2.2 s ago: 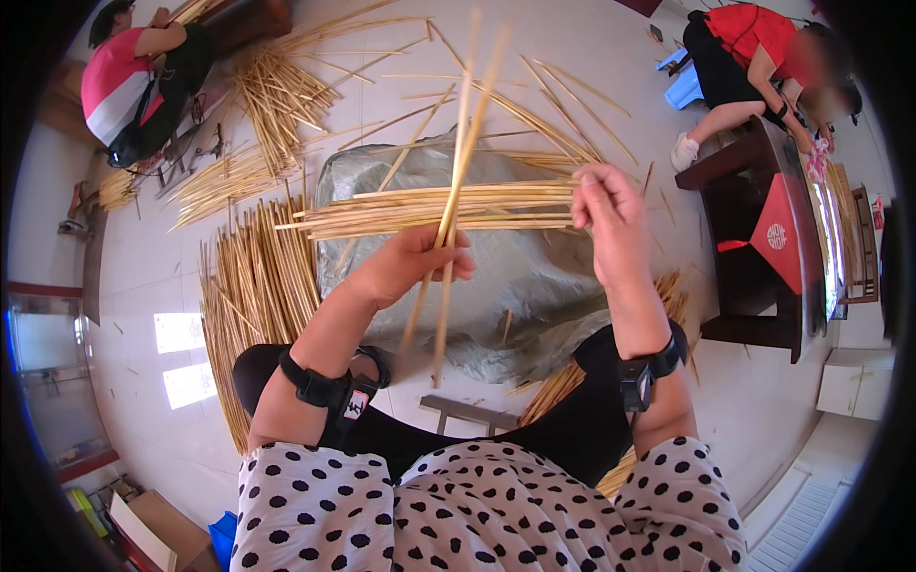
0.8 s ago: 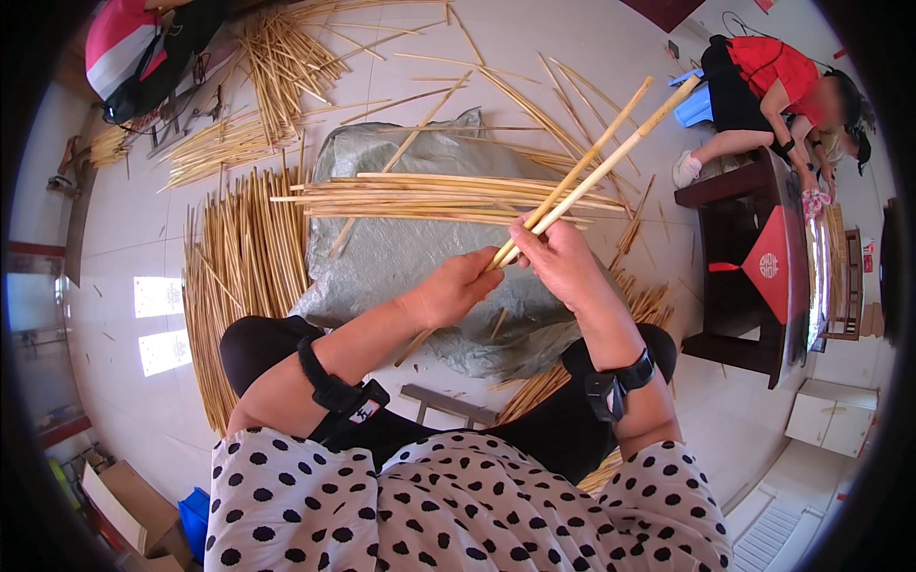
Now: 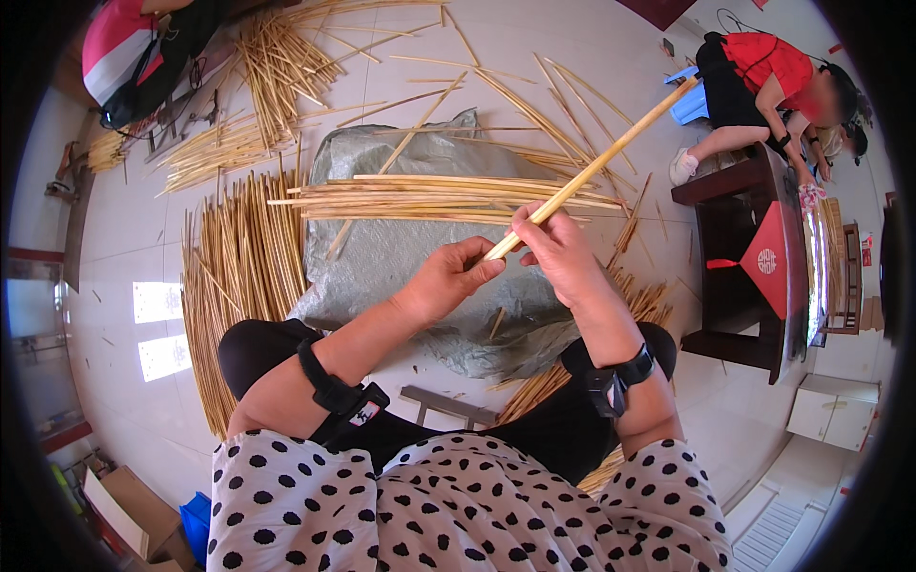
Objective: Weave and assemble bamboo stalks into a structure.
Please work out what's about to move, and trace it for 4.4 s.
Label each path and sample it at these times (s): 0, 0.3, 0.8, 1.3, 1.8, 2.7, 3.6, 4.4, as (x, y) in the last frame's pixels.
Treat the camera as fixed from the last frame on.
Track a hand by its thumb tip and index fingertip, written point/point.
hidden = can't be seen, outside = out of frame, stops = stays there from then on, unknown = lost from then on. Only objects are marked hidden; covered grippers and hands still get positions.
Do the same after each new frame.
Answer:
pale thick bamboo stalk: (522, 233) (497, 219) (434, 167) (438, 167) (483, 173) (448, 187) (236, 312) hidden
bamboo stalk with reddish tip: (532, 226) (526, 220) (480, 166) (505, 167) (526, 175) (612, 200) (600, 241) (611, 246)
left hand: (501, 259)/(501, 265) (483, 235)/(483, 243) (432, 180)/(443, 194) (435, 177)/(445, 193) (463, 200)/(483, 205) (429, 220)/(440, 229) (249, 313)/(244, 310) (443, 226)/(441, 207)
right hand: (517, 217)/(512, 219) (528, 193)/(511, 195) (482, 204)/(494, 196) (507, 192)/(515, 197) (506, 170)/(500, 179) (617, 153)/(605, 151) (606, 187)/(599, 190) (630, 184)/(620, 186)

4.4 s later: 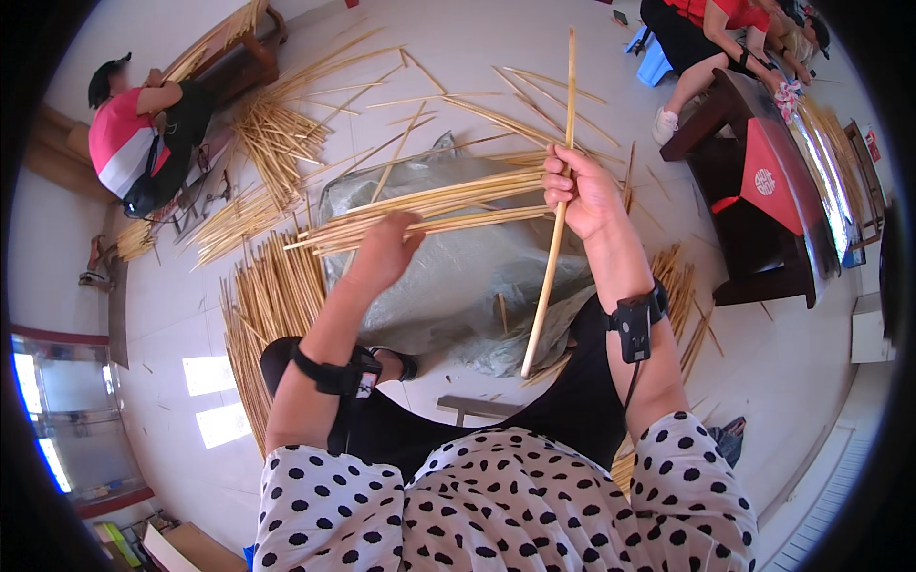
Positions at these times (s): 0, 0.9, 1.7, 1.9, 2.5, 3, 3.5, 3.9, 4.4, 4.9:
bamboo stalk with reddish tip: (563, 203) (573, 184) (573, 177) (510, 184) (482, 178) (485, 177) (482, 180) (477, 178) (489, 170) (494, 164)
pair of yellow bamboo stalks: hidden (439, 261) (435, 184) (435, 178) (447, 168) (450, 170) (448, 168) (442, 164) (461, 165) (460, 161)
thin bamboo stalk: hidden (446, 258) (428, 193) (434, 192) (443, 176) (442, 179) (439, 182) (433, 176) (419, 170) (423, 160)
left hand: (417, 230)/(414, 215) (430, 259)/(431, 254) (441, 201)/(443, 202) (441, 177)/(448, 176) (445, 166)/(456, 161) (452, 176)/(463, 172) (443, 170)/(453, 164) (442, 170)/(454, 166) (411, 150)/(426, 157) (420, 158)/(433, 158)
right hand: (559, 142)/(552, 148) (566, 151)/(560, 156) (567, 150)/(556, 160) (503, 187)/(491, 203) (482, 197)/(470, 220) (483, 205)/(474, 229) (481, 203)/(467, 227) (477, 205)/(464, 228) (478, 208)/(475, 225) (479, 204)/(476, 223)

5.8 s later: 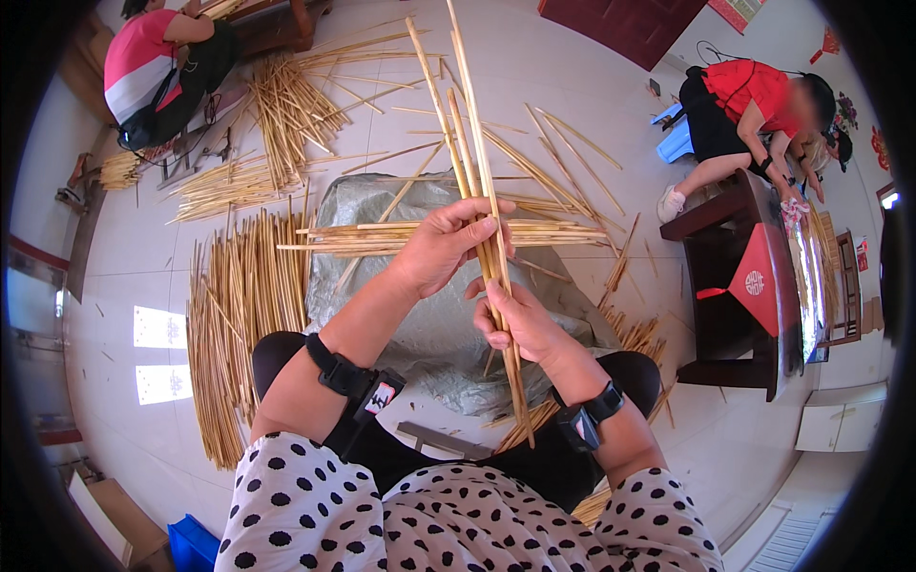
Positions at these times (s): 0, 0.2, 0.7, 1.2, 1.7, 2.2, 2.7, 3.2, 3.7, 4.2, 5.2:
bamboo stalk with reddish tip: (481, 250) (479, 252) (478, 256) (389, 247) (378, 247) (415, 272) (481, 316) (492, 314) (517, 322) (501, 326) (478, 300)
pair of yellow bamboo stalks: (475, 226) (470, 223) (468, 242) (390, 229) (379, 228) (412, 253) (470, 296) (474, 305) (496, 318) (489, 319) (463, 297)
thin bamboo stalk: (492, 207) (548, 201) (695, 291) (734, 435) (570, 559) hidden hidden hidden hidden hidden hidden
left hand: (492, 219)/(509, 205) (481, 211)/(494, 190) (448, 185)/(427, 133) (414, 177)/(403, 142) (404, 186)/(392, 149) (409, 187)/(420, 183) (490, 295)/(506, 280) (479, 274)/(502, 261) (493, 282)/(516, 274) (501, 310)/(516, 300) (466, 273)/(486, 256)
right hand: (493, 273)/(472, 297) (514, 258)/(489, 274) (627, 302)/(609, 312) (671, 490)/(656, 488) (560, 553)/(555, 555) (591, 518)/(582, 519) (524, 391)/(518, 375) (476, 396)/(458, 397) (504, 373)/(483, 380) (492, 381)/(470, 379) (489, 415)/(460, 418)

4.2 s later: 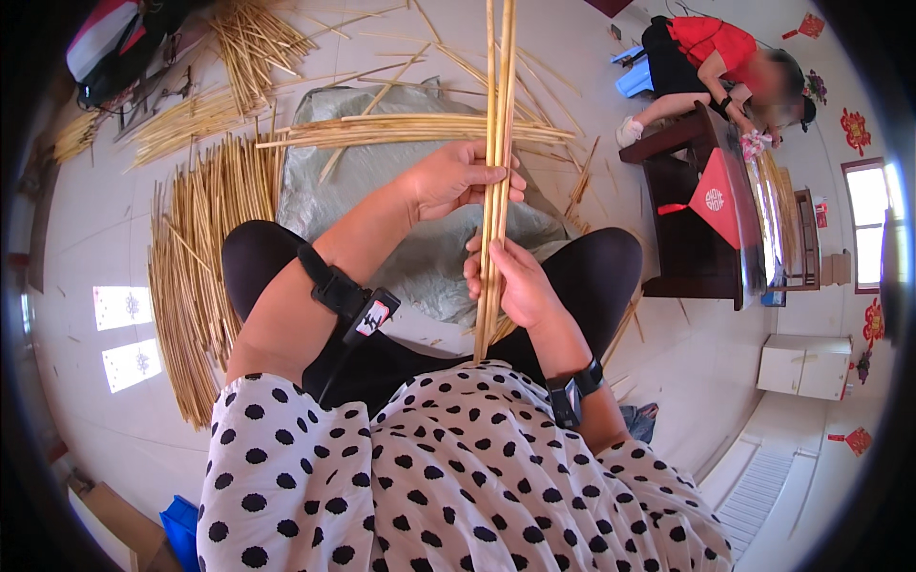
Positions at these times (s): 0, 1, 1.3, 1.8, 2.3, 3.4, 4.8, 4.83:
bamboo stalk with reddish tip: (504, 186) (487, 153) (488, 134) (493, 138) (484, 154) (646, 207) hidden hidden
pair of yellow bamboo stalks: (492, 179) (472, 151) (475, 131) (473, 131) (471, 151) (646, 195) hidden hidden
left hand: (506, 166)/(516, 162) (479, 122)/(494, 114) (484, 127)/(493, 116) (479, 123)/(497, 111) (483, 131)/(492, 127) (461, 138)/(470, 122) (447, 162)/(449, 152) (443, 161)/(445, 151)
right hand: (496, 242)/(472, 247) (497, 277)/(465, 288) (491, 278)/(471, 288) (499, 268)/(475, 283) (503, 270)/(475, 293) (629, 308)/(603, 312) (545, 373)/(547, 373) (542, 371)/(545, 371)

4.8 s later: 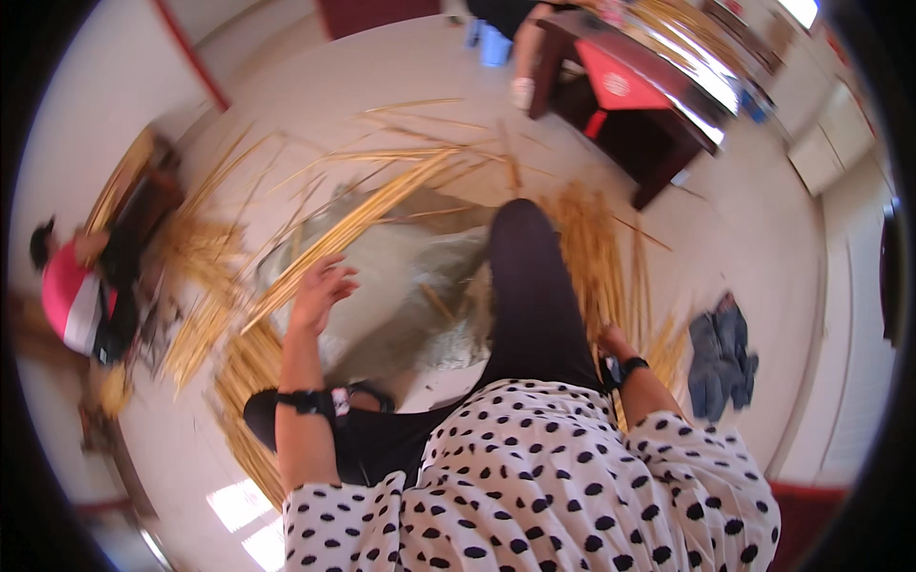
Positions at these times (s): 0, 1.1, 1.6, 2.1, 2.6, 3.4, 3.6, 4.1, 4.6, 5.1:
pair of slender bamboo stalks: hidden hidden (339, 258) (346, 275) (355, 273) (326, 233) (356, 239) (360, 218) (335, 211) (368, 235)
left hand: (356, 257)/(359, 246) (359, 269)/(352, 254) (350, 265)/(346, 252) (352, 271)/(350, 266) (351, 274)/(353, 273) (332, 235)/(337, 223) (353, 240)/(358, 226) (377, 250)/(386, 232) (359, 237)/(359, 224) (379, 245)/(388, 234)
right hand: (605, 349)/(608, 348) (617, 185)/(610, 184) (513, 194)/(500, 202) (522, 182)/(506, 186) (520, 188)/(504, 190) (437, 280)/(431, 278) (427, 316)/(421, 309) (435, 297)/(425, 310) (448, 301)/(444, 310) (434, 291)/(433, 307)

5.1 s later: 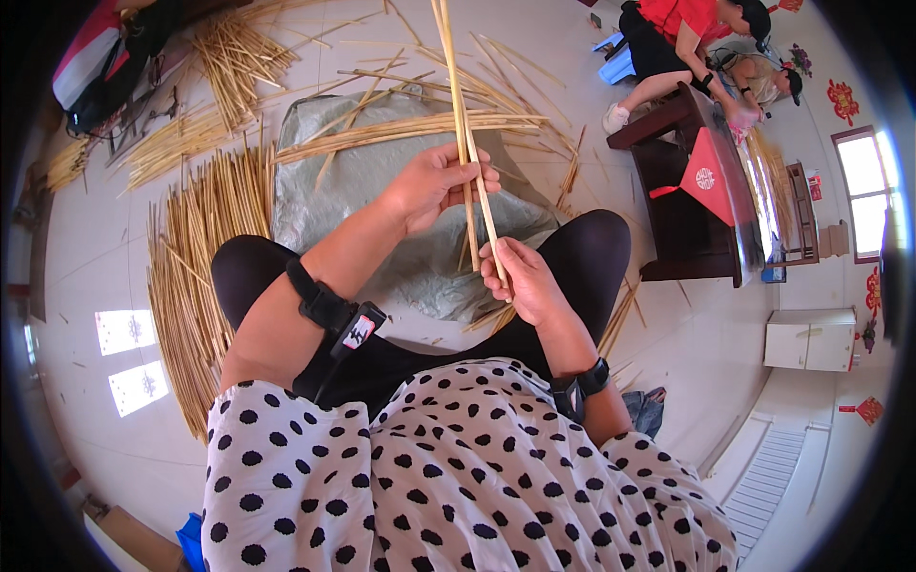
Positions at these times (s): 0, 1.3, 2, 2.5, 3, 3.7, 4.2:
pair of slender bamboo stalks: (467, 143) (483, 128) (670, 231) hidden hidden hidden hidden
left hand: (476, 161)/(486, 156) (505, 222)/(515, 208) (468, 193)/(472, 188) (445, 193)/(448, 186) (432, 194)/(433, 187) (445, 201)/(444, 193) (432, 201)/(432, 194)
right hand: (499, 237)/(485, 252) (507, 239)/(494, 267) (637, 278)/(630, 280) (579, 347)/(578, 353) (553, 353)/(556, 356) (546, 372)/(548, 374) (552, 355)/(551, 358)

